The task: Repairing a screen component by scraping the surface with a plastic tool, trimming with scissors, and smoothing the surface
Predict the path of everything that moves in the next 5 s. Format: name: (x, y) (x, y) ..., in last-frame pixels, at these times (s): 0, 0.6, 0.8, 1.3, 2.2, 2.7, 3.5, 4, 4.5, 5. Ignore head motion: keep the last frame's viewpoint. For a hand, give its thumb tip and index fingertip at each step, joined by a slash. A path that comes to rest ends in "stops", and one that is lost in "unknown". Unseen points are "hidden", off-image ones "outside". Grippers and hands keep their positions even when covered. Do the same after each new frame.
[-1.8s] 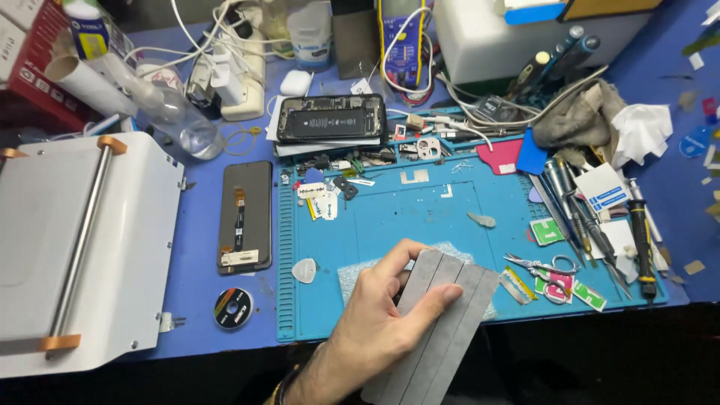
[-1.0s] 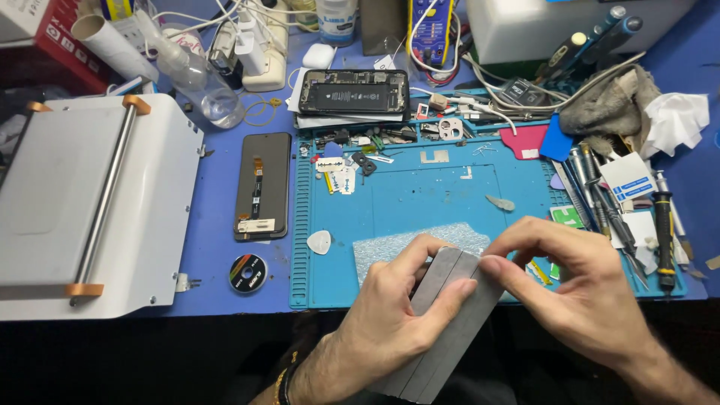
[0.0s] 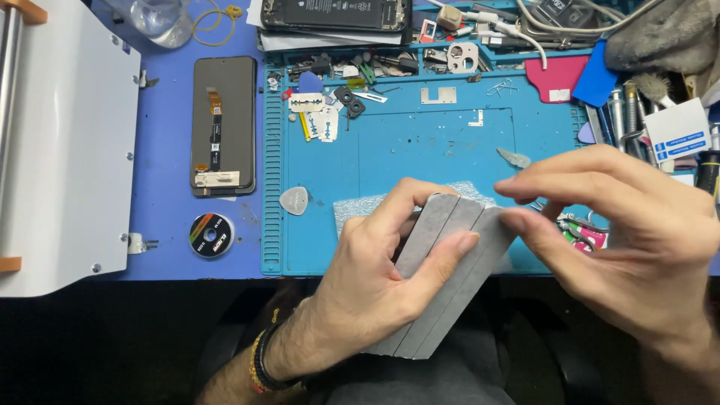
phone screen covered in grey tape strips: (441, 278) (437, 294) (427, 292) (425, 299) (404, 308) (397, 311) (383, 319) (393, 329) stops
small steel scissors: (557, 218) (557, 218) (557, 218) (569, 224) (561, 216) (574, 216) (551, 253) (549, 270) (546, 282) (543, 271)
left hand: (468, 242)/(455, 212) (464, 240)/(465, 185) (450, 233)/(460, 184) (446, 236)/(451, 197) (429, 238)/(447, 216) (424, 239)/(441, 209) (424, 251)/(454, 217) (447, 279)/(469, 262) (449, 292)/(471, 273) (452, 287)/(473, 269)
right hand: (505, 203)/(507, 184) (583, 167)/(563, 149) (671, 150)/(635, 138) (582, 232)/(584, 216) (564, 241)/(574, 206) (584, 233)/(583, 222) (565, 272)/(542, 244) (562, 300)/(524, 252) (558, 315)/(511, 265) (560, 307)/(514, 248)

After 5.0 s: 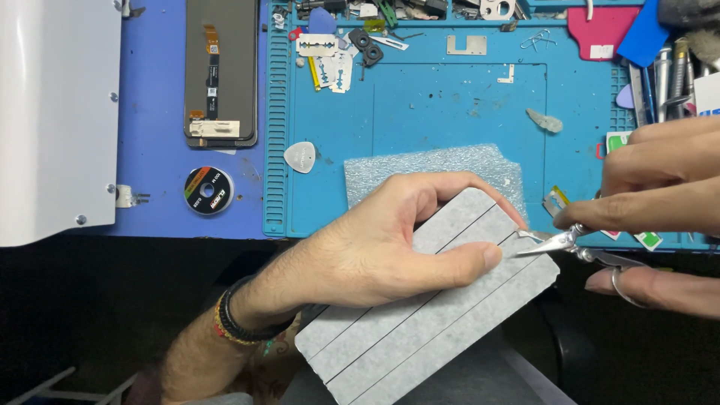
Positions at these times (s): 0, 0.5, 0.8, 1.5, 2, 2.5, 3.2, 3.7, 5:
phone screen covered in grey tape strips: (428, 301) (429, 301) (433, 302) (439, 301) (455, 287) (474, 283) (495, 274) (504, 276) (482, 279)
small steel scissors: (574, 245) (576, 244) (581, 245) (599, 239) (605, 235) (593, 222) (580, 221) (569, 230) (669, 158)
left hand: (496, 256)/(519, 238) (500, 252)/(525, 236) (503, 251)/(525, 237) (510, 256)/(530, 239) (506, 234)/(473, 249) (517, 232)/(534, 211) (522, 226)/(539, 184) (533, 231)/(554, 182) (515, 216)/(537, 187)
right hand: (592, 283)/(547, 219) (597, 281)/(549, 216) (598, 285)/(555, 228) (613, 279)/(580, 224) (605, 292)/(614, 231) (590, 271)/(599, 219) (558, 266)/(599, 216) (534, 274)/(582, 234) (607, 209)/(606, 181)

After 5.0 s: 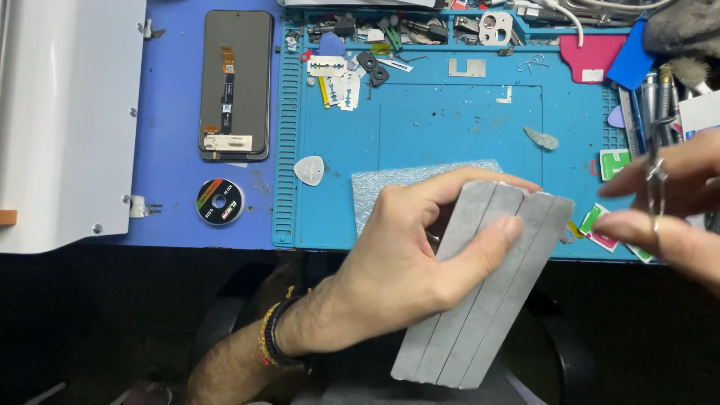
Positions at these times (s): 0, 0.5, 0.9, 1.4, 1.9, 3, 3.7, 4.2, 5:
phone screen covered in grey tape strips: (484, 285) (476, 294) (474, 295) (471, 302) (476, 304) (482, 303) (492, 277) (500, 302) (512, 307)
small steel scissors: (656, 174) (583, 186) (562, 210) (667, 147) (600, 219) (650, 235) (614, 235) (583, 230) (585, 238)
left hand: (514, 226)/(533, 199) (522, 228)/(516, 239) (529, 228)/(512, 242) (519, 243)/(527, 238) (534, 265)/(538, 267) (542, 264)/(544, 269) (530, 223)/(541, 206) (542, 246)/(554, 226) (554, 255)/(563, 226)
right hand: (600, 222)/(599, 195) (534, 210)/(556, 180) (591, 180)/(548, 191) (590, 169)/(617, 170) (564, 251)/(565, 193) (613, 282)/(575, 225) (587, 267)/(635, 229) (566, 256)/(624, 232) (578, 264)/(624, 247)

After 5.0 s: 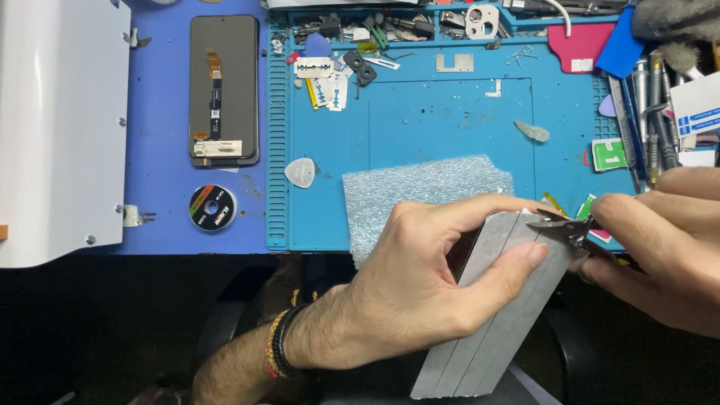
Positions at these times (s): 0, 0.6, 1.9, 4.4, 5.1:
phone screen covered in grey tape strips: (498, 304) (484, 301) (487, 288) (452, 247) (490, 148)
small steel scissors: (576, 231) (618, 217) (580, 252) (699, 155) (699, 155)
left hand: (538, 250)/(547, 220) (527, 256)/(534, 250) (541, 273)/(557, 239) (476, 149)/(471, 116) (340, 174)/(375, 136)
right hand: (569, 257)/(616, 238) (595, 274)/(626, 200) (565, 314)/(592, 244) (641, 212)/(648, 183) (546, 191)/(546, 188)

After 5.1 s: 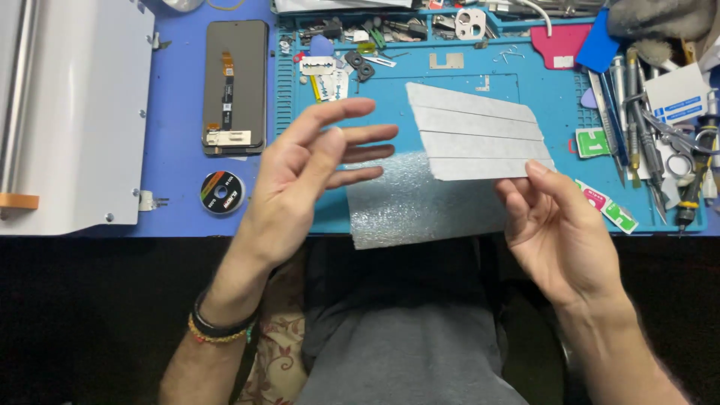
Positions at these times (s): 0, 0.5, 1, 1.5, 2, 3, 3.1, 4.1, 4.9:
phone screen covered in grey tape strips: (479, 134) (455, 161) (484, 189) (447, 199) (441, 181) (443, 181) (444, 180) (428, 215) (451, 243)
left hand: (339, 135)/(371, 109) (398, 199)/(412, 161) (438, 239)/(453, 218) (399, 205)/(410, 185) (421, 215)/(384, 129) (434, 228)/(426, 148) (435, 222)/(429, 151) (427, 167)/(427, 137) (416, 169)/(420, 149)
right hand: (531, 172)/(531, 169) (508, 174)/(505, 142) (521, 142)/(506, 110) (515, 189)/(524, 170) (485, 189)/(487, 151) (475, 174)/(488, 150) (478, 174)/(492, 146) (492, 224)/(507, 179) (531, 269)/(542, 233)

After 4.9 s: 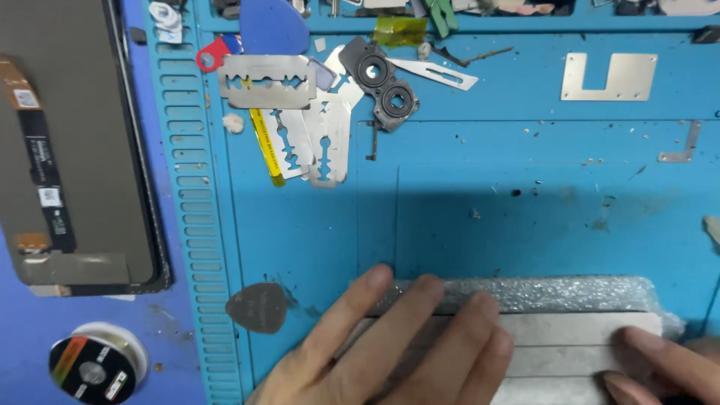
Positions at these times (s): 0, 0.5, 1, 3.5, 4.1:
phone screen covered in grey tape strips: (506, 369) (522, 357) (527, 395) (501, 394) (501, 394)
left hand: (496, 373)/(509, 328) (525, 359)/(510, 320) (501, 388)/(510, 353) outside outside
right hand: (606, 373)/(633, 324) (619, 298)/(590, 208) (658, 338)/(664, 312) unknown

